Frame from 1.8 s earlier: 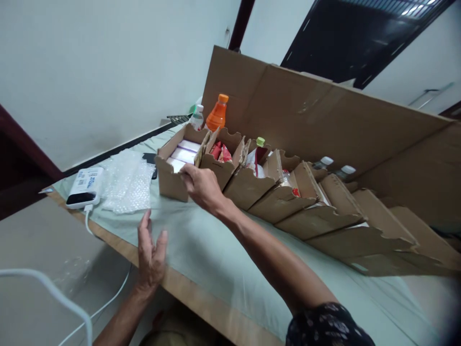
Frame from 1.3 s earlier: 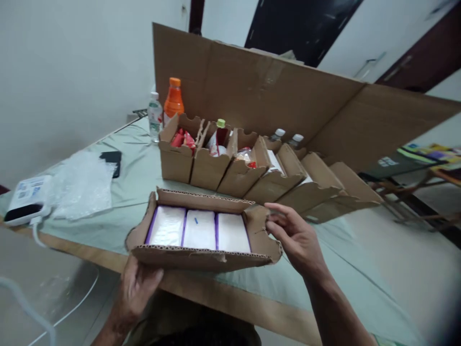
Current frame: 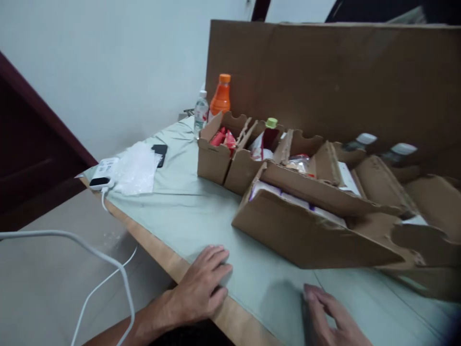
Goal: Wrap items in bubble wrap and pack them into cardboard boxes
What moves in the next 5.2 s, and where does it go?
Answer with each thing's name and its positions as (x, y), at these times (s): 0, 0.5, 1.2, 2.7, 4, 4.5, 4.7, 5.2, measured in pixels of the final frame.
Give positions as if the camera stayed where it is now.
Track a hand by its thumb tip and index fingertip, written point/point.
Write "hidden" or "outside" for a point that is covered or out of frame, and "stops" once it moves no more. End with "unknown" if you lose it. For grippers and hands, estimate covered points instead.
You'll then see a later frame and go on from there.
cardboard box of white and purple packs: (317, 221) (317, 221) (317, 221) (289, 218) (308, 227) stops
bubble wrap sheet: (135, 170) (135, 170) (134, 172) (259, 288) (248, 296) (260, 309) (268, 331) (323, 198)
left hand: (220, 288)/(236, 270) (226, 293)/(234, 279) (232, 274)/(236, 263) (249, 232)/(238, 206) (215, 264)/(212, 260) (224, 277)/(226, 258) (229, 287)/(238, 293) (283, 181)/(279, 176)
right hand: (304, 290)/(300, 286) (152, 182)/(145, 183) (133, 163)/(129, 165) (319, 277)/(315, 255) (289, 314)/(288, 311) (306, 335)/(306, 295) outside/(293, 339) (399, 223)/(360, 205)

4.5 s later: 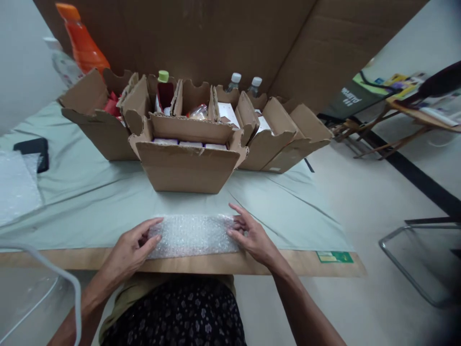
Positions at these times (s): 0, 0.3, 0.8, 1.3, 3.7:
cardboard box of white and purple packs: (189, 157) (189, 157) (189, 157) (189, 157) (157, 203)
bubble wrap sheet: (194, 235) (195, 244) (191, 129) (190, 144) (165, 191)
left hand: (160, 233)/(162, 218) (161, 237)/(171, 236) (153, 125)/(157, 123) unknown
right hand: (227, 230)/(224, 207) (228, 239)/(215, 237) (240, 130)/(221, 127) (228, 148)/(216, 155) (223, 232)/(228, 206)

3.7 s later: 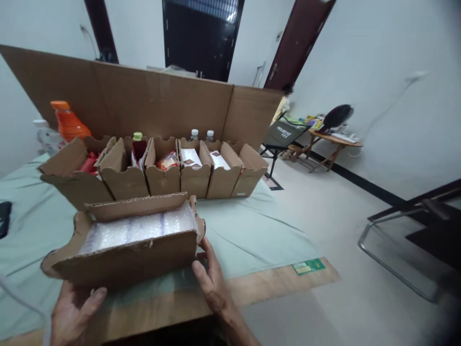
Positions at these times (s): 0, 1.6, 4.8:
cardboard box of white and purple packs: (130, 245) (144, 238) (129, 246)
bubble wrap sheet: (137, 231) (146, 221) (137, 233)
right hand: (195, 261)/(200, 234) (186, 266)/(188, 241) (190, 270)/(191, 244)

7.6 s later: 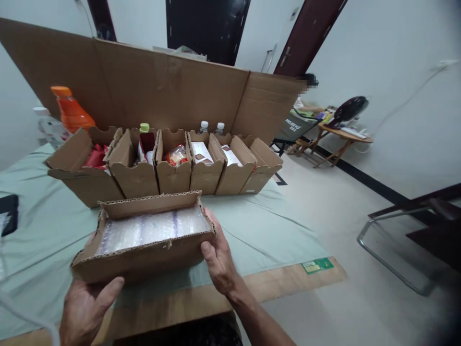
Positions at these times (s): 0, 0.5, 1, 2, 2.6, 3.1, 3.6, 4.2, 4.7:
cardboard box of white and purple packs: (148, 240) (189, 253) (108, 247) outside (40, 176) stops
bubble wrap sheet: (151, 229) (186, 244) (102, 232) outside (37, 151) (37, 151) (37, 151) hidden hidden
right hand: (203, 244)/(205, 212) (242, 258)/(240, 226) (172, 220)/(169, 198) (76, 215)/(87, 185) (123, 246)/(115, 234) (123, 244)/(114, 238) (129, 276)/(115, 272) (244, 251)/(234, 243) (273, 178)/(267, 180)

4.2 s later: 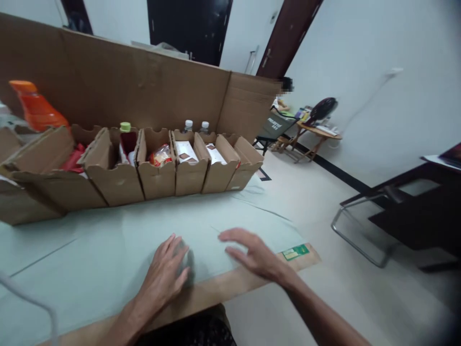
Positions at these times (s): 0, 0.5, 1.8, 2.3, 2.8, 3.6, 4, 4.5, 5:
cardboard box of red snack packets: (245, 163) (248, 167) hidden (225, 245) (228, 189) stops
bubble wrap strip: hidden hidden (273, 218) (279, 207) (282, 201) (169, 265) (160, 243) (178, 245) (161, 240)
right hand: (229, 245)/(220, 238) (256, 174)/(251, 175) (288, 204)/(282, 211) (270, 238)/(265, 230) (284, 211)/(283, 213) (190, 231)/(186, 240) (175, 241)/(174, 244) (197, 223)/(195, 227) (236, 215)/(235, 205)

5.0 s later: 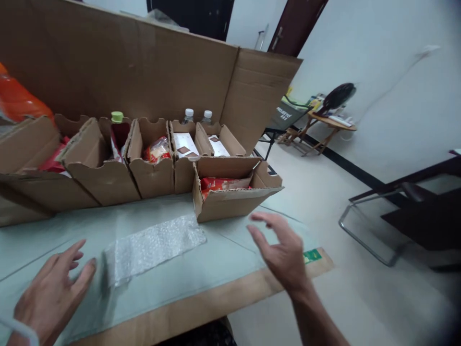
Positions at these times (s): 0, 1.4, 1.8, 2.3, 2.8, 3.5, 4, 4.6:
cardboard box of red snack packets: (232, 190) (256, 166) (250, 168) stops
rolled bubble wrap piece: hidden hidden hidden hidden hidden (173, 250) (175, 289) (179, 323)
right hand: (242, 221)/(241, 209) (257, 187)/(255, 179) (274, 164)/(270, 161) (225, 161)/(222, 162) (214, 156)/(215, 156) (203, 231)/(203, 233) (199, 261)/(188, 260) (197, 269)/(194, 279)

